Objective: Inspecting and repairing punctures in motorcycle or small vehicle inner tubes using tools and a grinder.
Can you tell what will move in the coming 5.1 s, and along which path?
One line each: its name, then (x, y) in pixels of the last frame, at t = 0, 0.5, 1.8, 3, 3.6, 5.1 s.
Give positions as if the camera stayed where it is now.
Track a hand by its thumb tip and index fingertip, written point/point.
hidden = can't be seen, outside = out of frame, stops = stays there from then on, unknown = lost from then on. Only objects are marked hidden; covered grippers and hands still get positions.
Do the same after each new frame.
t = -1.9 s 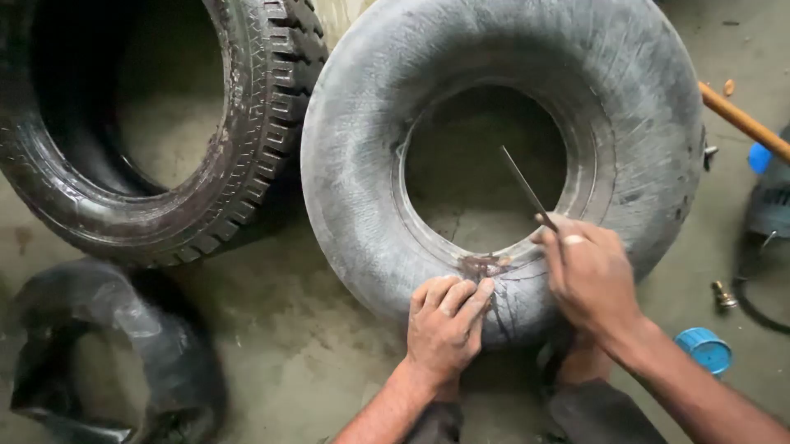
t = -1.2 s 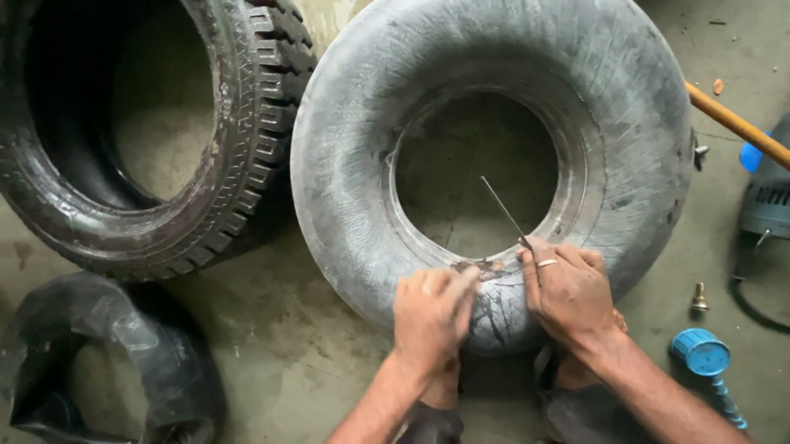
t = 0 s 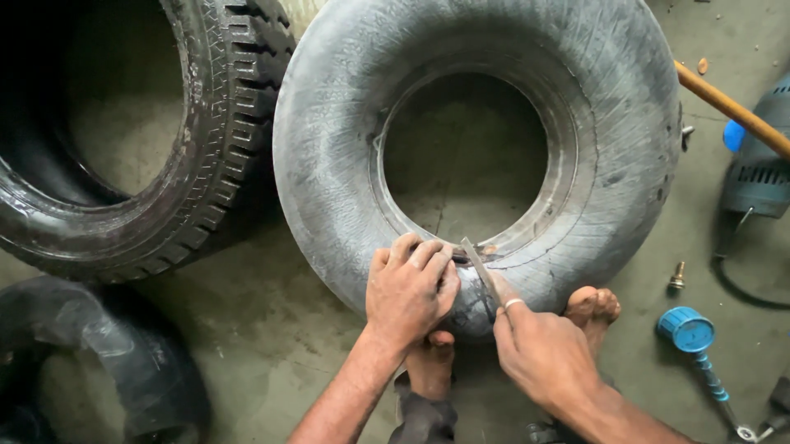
flat metal file: (481, 271) (481, 269) (473, 259) (486, 269) (673, 225) hidden
left hand: (451, 267)/(449, 254) (449, 266)/(446, 253) (446, 267)/(446, 259) (450, 269)/(448, 257) (439, 276)/(459, 244) (448, 309)/(465, 272)
right hand: (506, 314)/(511, 302) (501, 306)/(499, 283) (489, 291)/(498, 299) (504, 307)/(505, 295) (678, 259)/(689, 241) (480, 281)/(476, 249)

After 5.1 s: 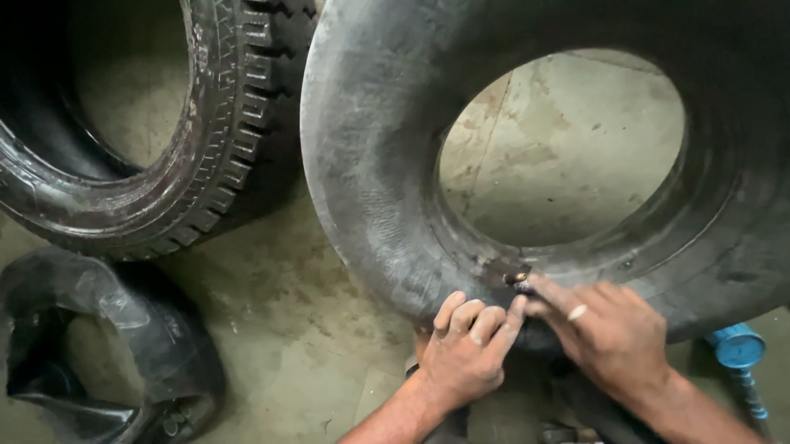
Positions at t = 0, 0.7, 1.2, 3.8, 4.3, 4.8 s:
large gray inflated inner tube: (395, 154) (390, 152) (391, 154) (412, 200) (403, 192) (499, 161)
left hand: (495, 338)/(520, 302) (490, 341)/(518, 305) (492, 341)/(519, 304) (397, 155)/(335, 133) (389, 156)/(326, 135) (465, 177)/(405, 160)
right hand: (536, 311)/(536, 277) (517, 250)/(531, 248) (500, 247)/(521, 244) unknown

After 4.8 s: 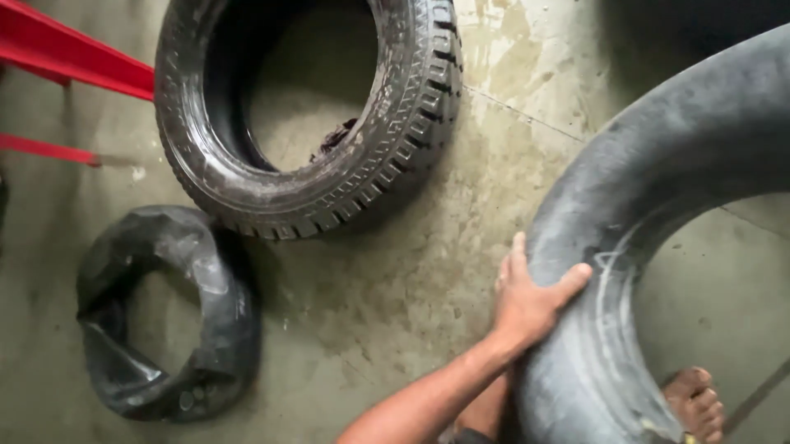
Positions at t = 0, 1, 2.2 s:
left hand: (589, 273)/(520, 236) (510, 216)/(516, 182) (514, 291)/(551, 287)

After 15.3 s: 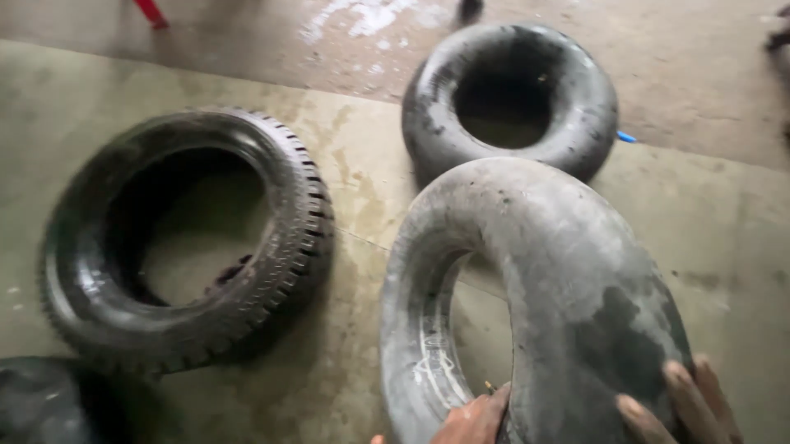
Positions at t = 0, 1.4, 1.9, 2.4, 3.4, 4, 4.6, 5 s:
large gray inflated inner tube: (543, 308) (397, 303) (388, 316) (389, 322) (399, 268) (411, 255) (388, 263) (378, 270)
left hand: (498, 420)/(505, 383) (489, 414)/(505, 390) (486, 411)/(498, 374) (498, 417)/(511, 392) (501, 364)/(498, 347) (495, 356)/(496, 343) (493, 371)/(489, 354) (486, 367)/(483, 353)

